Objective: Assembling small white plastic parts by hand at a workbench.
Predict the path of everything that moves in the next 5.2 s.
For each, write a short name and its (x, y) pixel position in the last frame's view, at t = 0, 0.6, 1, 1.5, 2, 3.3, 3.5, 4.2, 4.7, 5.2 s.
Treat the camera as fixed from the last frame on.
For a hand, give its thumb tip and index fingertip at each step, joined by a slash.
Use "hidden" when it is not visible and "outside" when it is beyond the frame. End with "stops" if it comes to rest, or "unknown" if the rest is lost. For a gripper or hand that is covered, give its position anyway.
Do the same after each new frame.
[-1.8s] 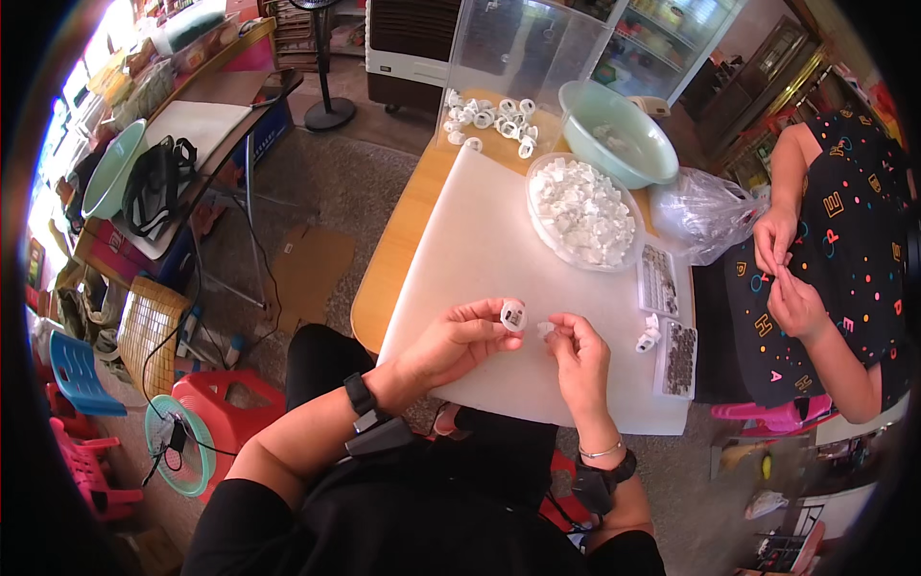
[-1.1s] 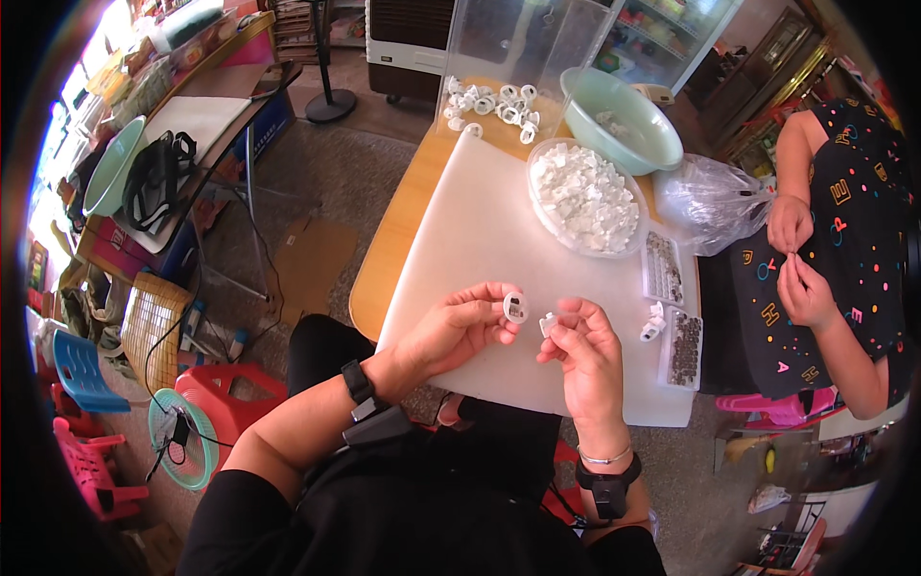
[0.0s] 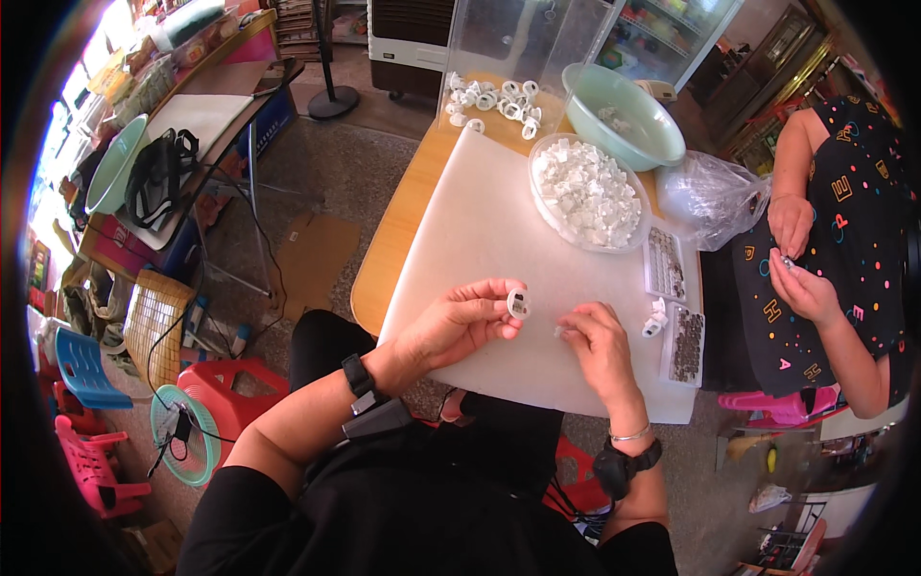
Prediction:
round white plastic housing: (518, 304) (517, 311) (521, 317) (523, 318) (522, 319) (527, 327) (528, 328) (525, 329) (521, 324) (520, 324)
small white plastic cover: (560, 331) (543, 319) (526, 324) (527, 328) (529, 328) (531, 328) (533, 328) hidden hidden hidden
left hand: (503, 301)/(521, 290) (501, 302)/(526, 298) (504, 308)/(530, 306) (509, 316)/(534, 308) (505, 312)/(532, 305) (512, 318)/(536, 311) stops
right hand: (570, 334)/(564, 323) (554, 321)/(551, 315) (538, 322)/(538, 316) (543, 332)/(544, 319) (541, 338)/(536, 324) (543, 342)/(542, 326) (541, 341)/(540, 323) (537, 341)/(537, 321) (534, 339)/(527, 323) (534, 335)/(536, 315)

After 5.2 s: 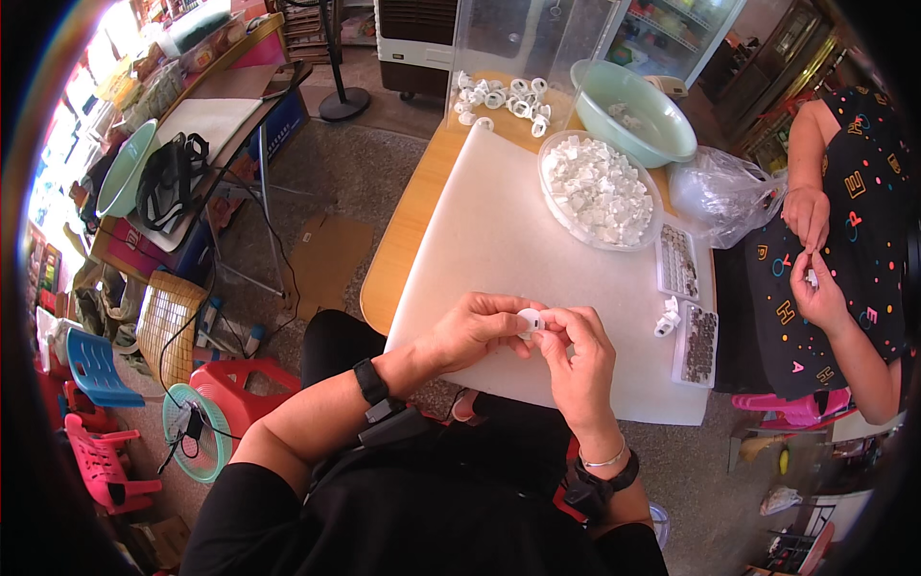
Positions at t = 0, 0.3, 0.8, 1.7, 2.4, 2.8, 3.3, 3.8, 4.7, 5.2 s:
round white plastic housing: (530, 323) (534, 324) (541, 332) (531, 326) (530, 335) (541, 319) (563, 293) (653, 143) hidden hidden
left hand: (520, 323)/(541, 315) (524, 318)/(547, 313) (522, 326)/(551, 322) (529, 329)/(547, 319) (526, 327)/(543, 322) (526, 307)/(551, 302) (521, 316)/(539, 300) (493, 298)/(508, 299) (497, 306)/(515, 309) (487, 277)/(508, 255)
right hand: (543, 334)/(545, 314) (550, 335)/(549, 319) (554, 343)/(553, 330) (541, 331)/(546, 317) (540, 335)/(543, 329) (563, 313)/(561, 311) (573, 289)/(577, 286) (663, 140)/(661, 142) (539, 125)/(539, 128) (528, 274)/(525, 272)

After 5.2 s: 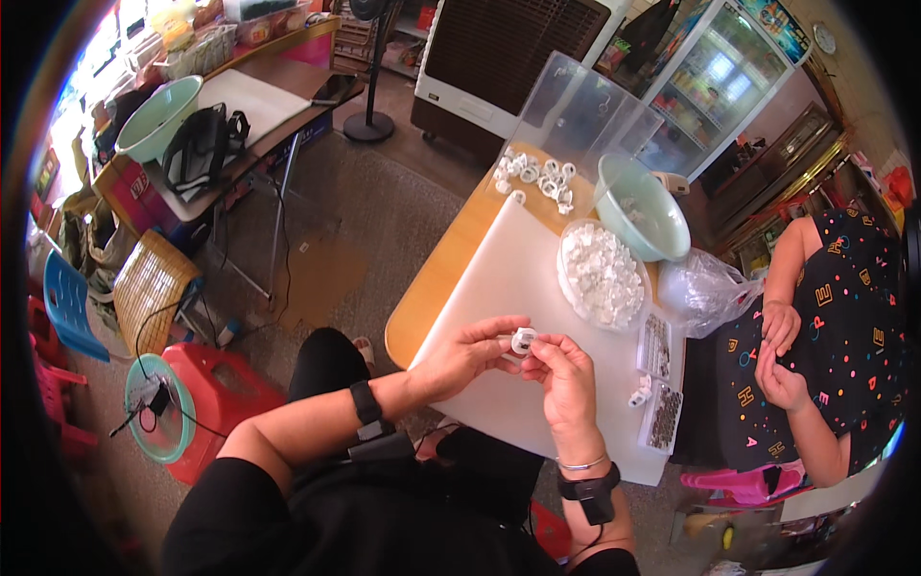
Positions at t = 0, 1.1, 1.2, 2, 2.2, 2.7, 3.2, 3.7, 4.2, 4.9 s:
round white plastic housing with LED: (522, 341) (518, 365) (518, 363) (523, 364) (524, 363) (528, 362) (525, 362) (526, 366) stops
tiny silver button battery: hidden hidden hidden hidden hidden hidden (563, 373) (564, 374) (561, 379) (539, 369)
left hand: (504, 338)/(523, 322) (513, 359)/(531, 358) (510, 360)/(527, 359) (514, 353)/(529, 361) unknown
right hand: (540, 341)/(536, 339) (547, 361)/(544, 364) (547, 363)/(545, 366) (648, 330)/(646, 324) (649, 335)/(648, 333) (583, 368)/(584, 364) (585, 368)/(585, 363) (569, 378)/(570, 372) (566, 385)/(569, 378) (551, 375)/(552, 368)

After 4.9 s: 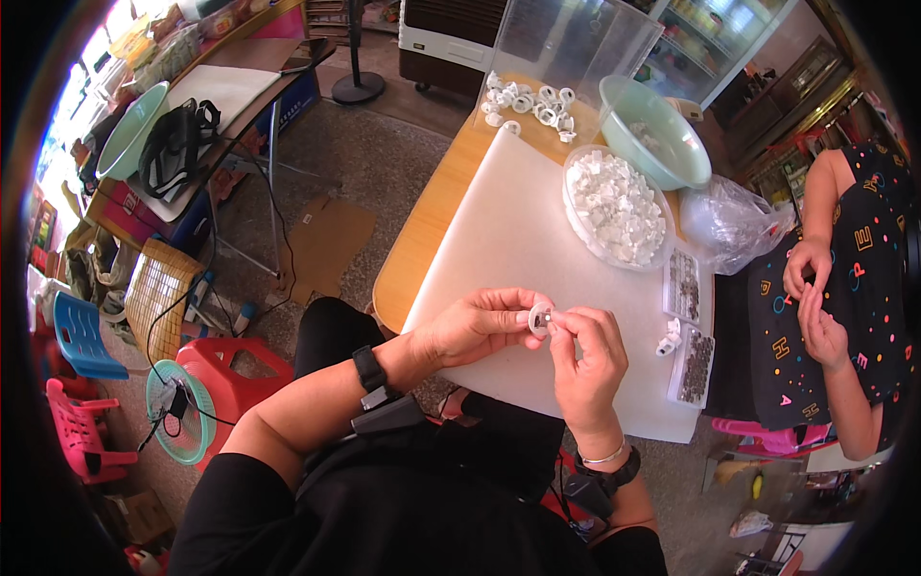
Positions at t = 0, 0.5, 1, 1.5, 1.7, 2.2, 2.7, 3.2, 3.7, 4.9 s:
round white plastic housing with LED: (541, 318) (542, 328) (542, 337) (530, 319) (535, 322) stops
tiny silver button battery: hidden hidden hidden hidden hidden hidden (594, 319) (584, 330) (550, 324) (550, 325)
right hand: (563, 325)/(563, 317) (556, 334)/(558, 329) (557, 332)/(565, 329) (601, 304)/(599, 299) (681, 285)/(680, 284) (675, 278)/(676, 281) (599, 324)/(605, 320) (588, 338)/(592, 330) (561, 329)/(563, 323) (559, 332)/(563, 323)

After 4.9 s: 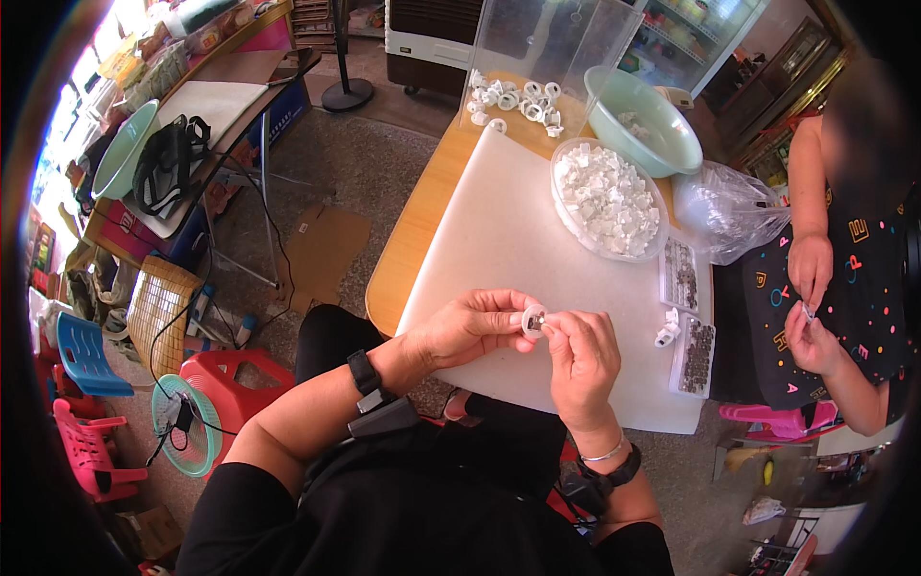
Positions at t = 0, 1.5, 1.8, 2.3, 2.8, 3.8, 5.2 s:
left hand: (518, 316)/(538, 311) (526, 319)/(542, 319) (526, 325)/(541, 322) (526, 322)/(541, 320) (532, 340)/(544, 328) (535, 334)/(544, 322) (539, 331)/(551, 316)
right hand: (553, 328)/(556, 317) (551, 322)/(551, 321) (552, 324)/(553, 321) (548, 335)/(549, 312) (552, 338)/(555, 323) (541, 344)/(551, 330) (548, 337)/(557, 330)

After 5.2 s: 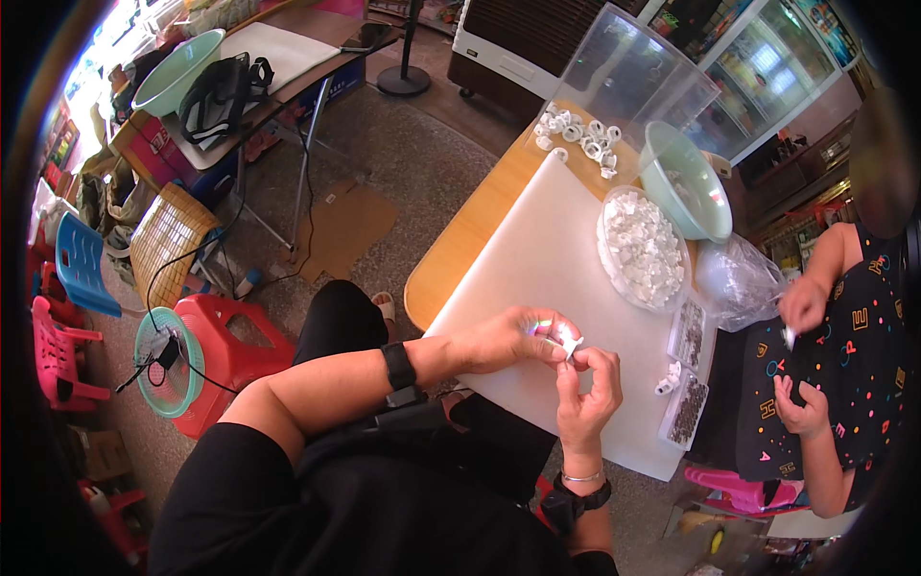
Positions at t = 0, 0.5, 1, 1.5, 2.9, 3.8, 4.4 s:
round white plastic housing with LED: (571, 347) (569, 345) (570, 347) (568, 346) (641, 359) (695, 326) (818, 365)
left hand: (563, 356)/(575, 344) (561, 352)/(575, 343) (563, 351)/(576, 348) (562, 348)/(575, 344) (635, 365)/(647, 350) (695, 334)/(701, 321) (617, 262)/(619, 265)
right hand: (569, 363)/(579, 358) (578, 358)/(586, 336) (576, 359)/(587, 342) (564, 364)/(580, 350) (651, 379)/(662, 368) (653, 401)/(661, 394) (624, 389)/(628, 381)

